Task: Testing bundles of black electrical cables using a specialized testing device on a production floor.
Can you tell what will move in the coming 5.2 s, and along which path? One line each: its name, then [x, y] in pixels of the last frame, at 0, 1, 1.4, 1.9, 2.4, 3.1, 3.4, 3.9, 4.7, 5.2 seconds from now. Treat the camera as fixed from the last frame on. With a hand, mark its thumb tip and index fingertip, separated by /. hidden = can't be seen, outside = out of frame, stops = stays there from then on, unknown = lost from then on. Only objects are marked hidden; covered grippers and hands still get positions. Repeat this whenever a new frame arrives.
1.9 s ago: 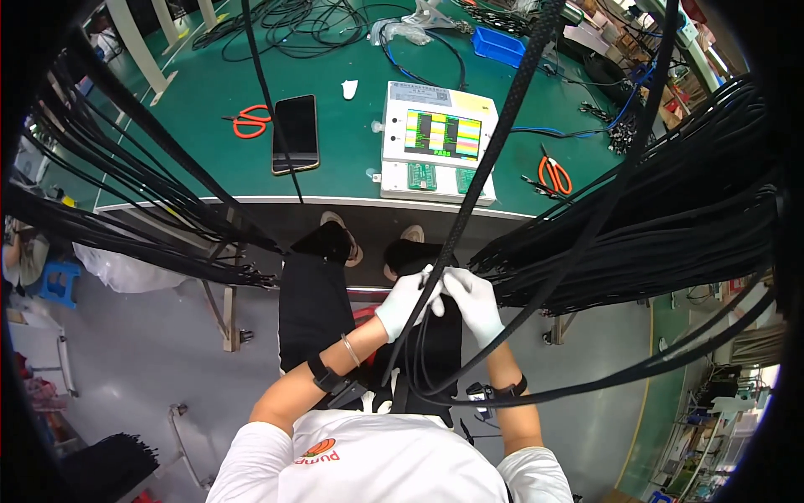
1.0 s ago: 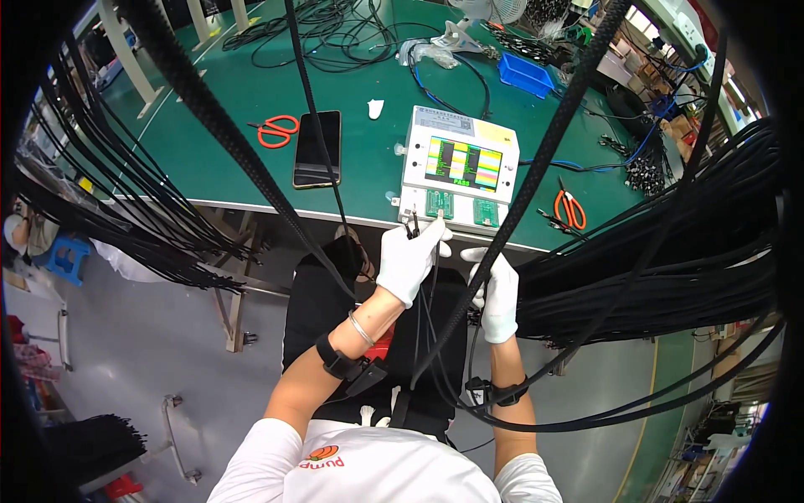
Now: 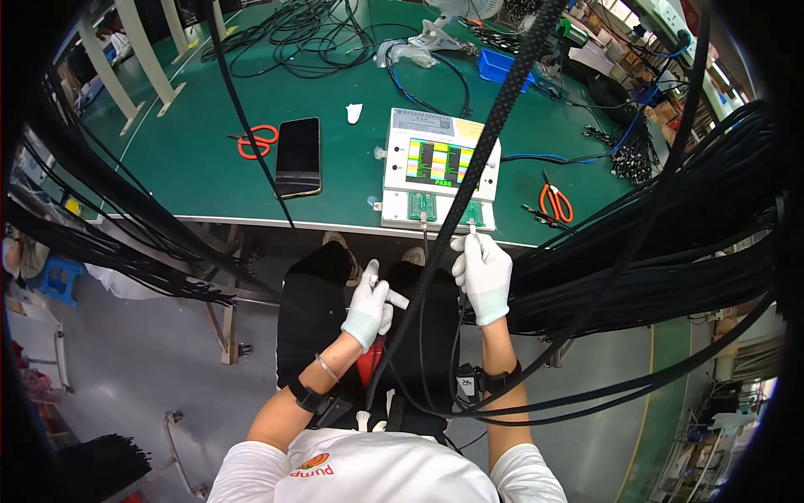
black braided cable: [462, 201] [445, 246] [322, 396] [338, 368] [343, 347] [343, 347] [421, 300] [430, 289] [435, 304] [276, 391]
black braided cable: hidden hidden hidden hidden [508, 327] [541, 294] [548, 279] [551, 290] [544, 291] [550, 329]
bunch of black braided cables: [201, 245] [215, 176] [179, 220] [202, 210] [192, 252] [181, 261] [172, 252] [178, 249] [183, 255] [187, 252]
left hand: [383, 282]/[395, 271] [312, 239]/[325, 219] [450, 228]/[465, 217] [483, 250]/[494, 243] [446, 320]/[457, 332] [418, 281]/[413, 270] [422, 225]/[428, 232] [426, 230]/[427, 235] [420, 248]/[422, 264] [437, 256]/[439, 265]
right hand: [471, 235]/[456, 248] [616, 238]/[638, 232] unknown

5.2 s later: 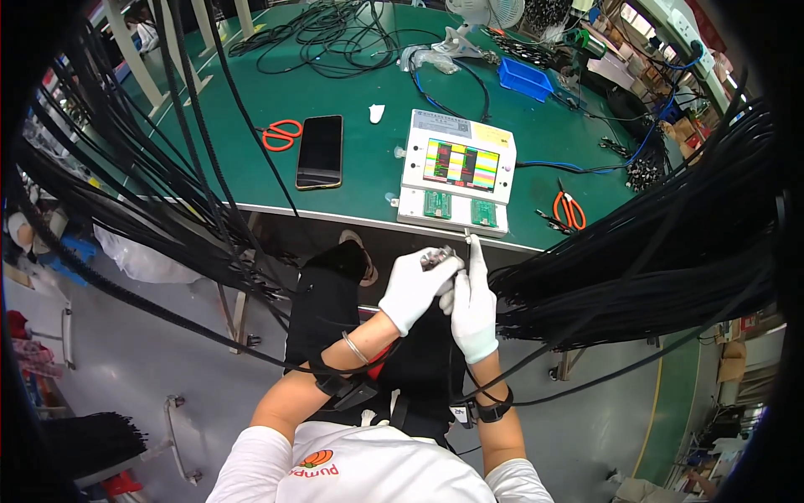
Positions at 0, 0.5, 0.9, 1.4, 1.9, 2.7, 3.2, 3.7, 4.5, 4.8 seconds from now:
black braided cable: [283, 362] [277, 356] [270, 357] [267, 387] [314, 317] [256, 361] [264, 357] [276, 357] [256, 362] [259, 376]
black braided cable: [559, 333] [541, 280] [527, 241] [545, 290] [548, 236] [391, 286] [391, 286] [391, 286] [439, 337] [449, 324]
black braided cable: hidden hidden hidden hidden hidden [693, 80] [559, 147] [521, 220] [497, 166] [527, 191]
bunch of black braided cables: [207, 233] [211, 233] [208, 235] [214, 236] [216, 226] [231, 196] [220, 224] [219, 233] [218, 225] [207, 228]
left hand: [452, 255]/[454, 264] [440, 228]/[442, 238] [439, 227]/[440, 241] [438, 220]/[441, 225] [479, 338]/[485, 328] [467, 277]/[482, 280] [455, 298]/[468, 308] [456, 323]/[458, 332] [447, 230]/[448, 240] [451, 269]/[444, 267]
right hand: [464, 273]/[476, 238] [491, 244]/[476, 240] [479, 246]/[469, 242] [491, 240]/[472, 242] [495, 232]/[480, 236] unknown

